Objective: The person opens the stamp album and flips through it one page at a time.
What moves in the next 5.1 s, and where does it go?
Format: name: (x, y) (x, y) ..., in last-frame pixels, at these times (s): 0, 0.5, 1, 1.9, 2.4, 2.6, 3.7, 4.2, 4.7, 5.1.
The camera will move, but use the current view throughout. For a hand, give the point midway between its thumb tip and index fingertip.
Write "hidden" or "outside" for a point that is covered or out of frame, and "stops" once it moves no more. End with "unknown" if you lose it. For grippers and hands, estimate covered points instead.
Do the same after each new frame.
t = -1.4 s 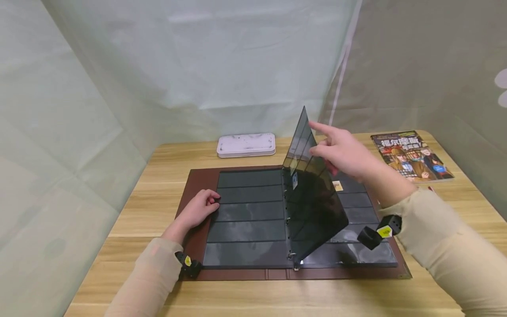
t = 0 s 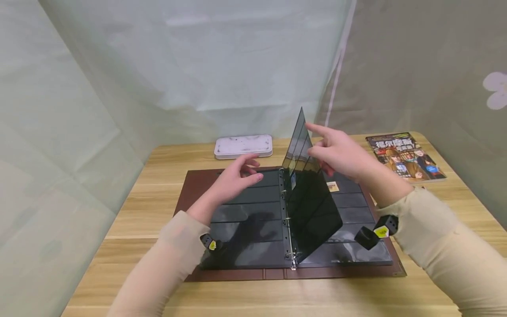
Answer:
black plastic stamp album page: (310, 194) (310, 194) (309, 194) (305, 194) (300, 194) (295, 194) (272, 195) (263, 195) (256, 196) (250, 198)
left hand: (252, 165) (283, 149) (293, 146) (294, 142) (293, 137) (290, 136) (260, 139) (246, 141) (235, 144) (226, 148)
right hand: (297, 136) (298, 137) (297, 137) (298, 140) (292, 146) (289, 149) (318, 156) (329, 157) (337, 164) (340, 175)

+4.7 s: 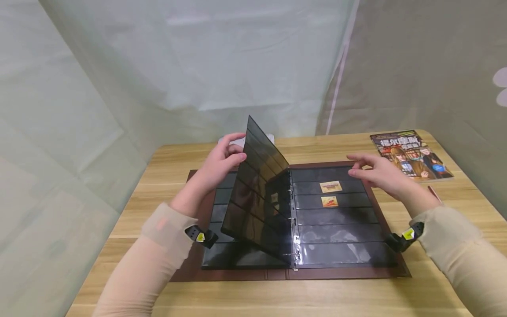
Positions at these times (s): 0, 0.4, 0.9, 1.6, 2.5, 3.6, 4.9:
black plastic stamp album page: (257, 196) (252, 198) (248, 201) (247, 205) (247, 212) stops
left hand: (236, 144) (227, 149) (216, 157) (208, 167) (203, 184) (205, 194) (207, 200)
right hand: (340, 164) (343, 175) (349, 185) (353, 192) stops

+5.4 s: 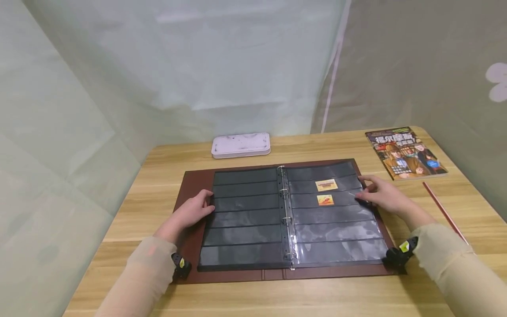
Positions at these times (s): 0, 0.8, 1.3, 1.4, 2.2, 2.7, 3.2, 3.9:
black album page with two yellow stamps: (332, 211) (333, 211) (335, 209) (336, 208) (338, 204) (337, 200) (332, 196) (324, 191)
left hand: (204, 201) (204, 201) (204, 200) (204, 200) (206, 192) (210, 189) (215, 185) (224, 177)
right hand: (350, 186) (356, 189) (356, 188) (357, 186) (355, 171) (350, 165) (342, 157) (326, 148)

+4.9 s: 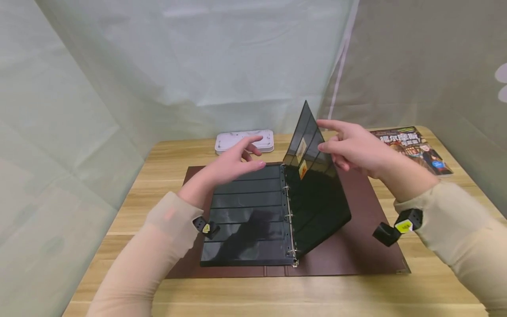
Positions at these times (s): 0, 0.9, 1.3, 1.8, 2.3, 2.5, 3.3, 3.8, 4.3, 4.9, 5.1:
black album page with two yellow stamps: (315, 188) (307, 189) (304, 189) (302, 189) (296, 190) (294, 190) (289, 191) (284, 191) (274, 190) (264, 193) (259, 194)
left hand: (256, 150) (281, 139) (287, 136) (292, 139) (293, 136) (292, 134) (291, 136) (284, 137) (270, 137) (248, 142) (241, 144)
right hand: (307, 133) (300, 132) (296, 133) (295, 137) (293, 140) (290, 140) (290, 144) (295, 145) (310, 145) (324, 147) (326, 147)

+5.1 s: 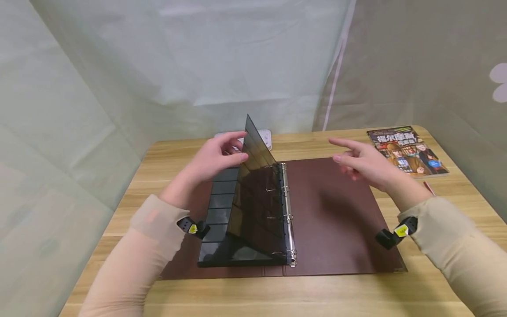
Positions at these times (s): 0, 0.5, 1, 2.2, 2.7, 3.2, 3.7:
black album page with two yellow stamps: (256, 194) (246, 198) (242, 202) (244, 210) stops
left hand: (238, 145) (217, 155) (207, 167) (203, 189) (203, 191) stops
right hand: (323, 147) (329, 151) (334, 151) (341, 172) (341, 187) (342, 192) unknown

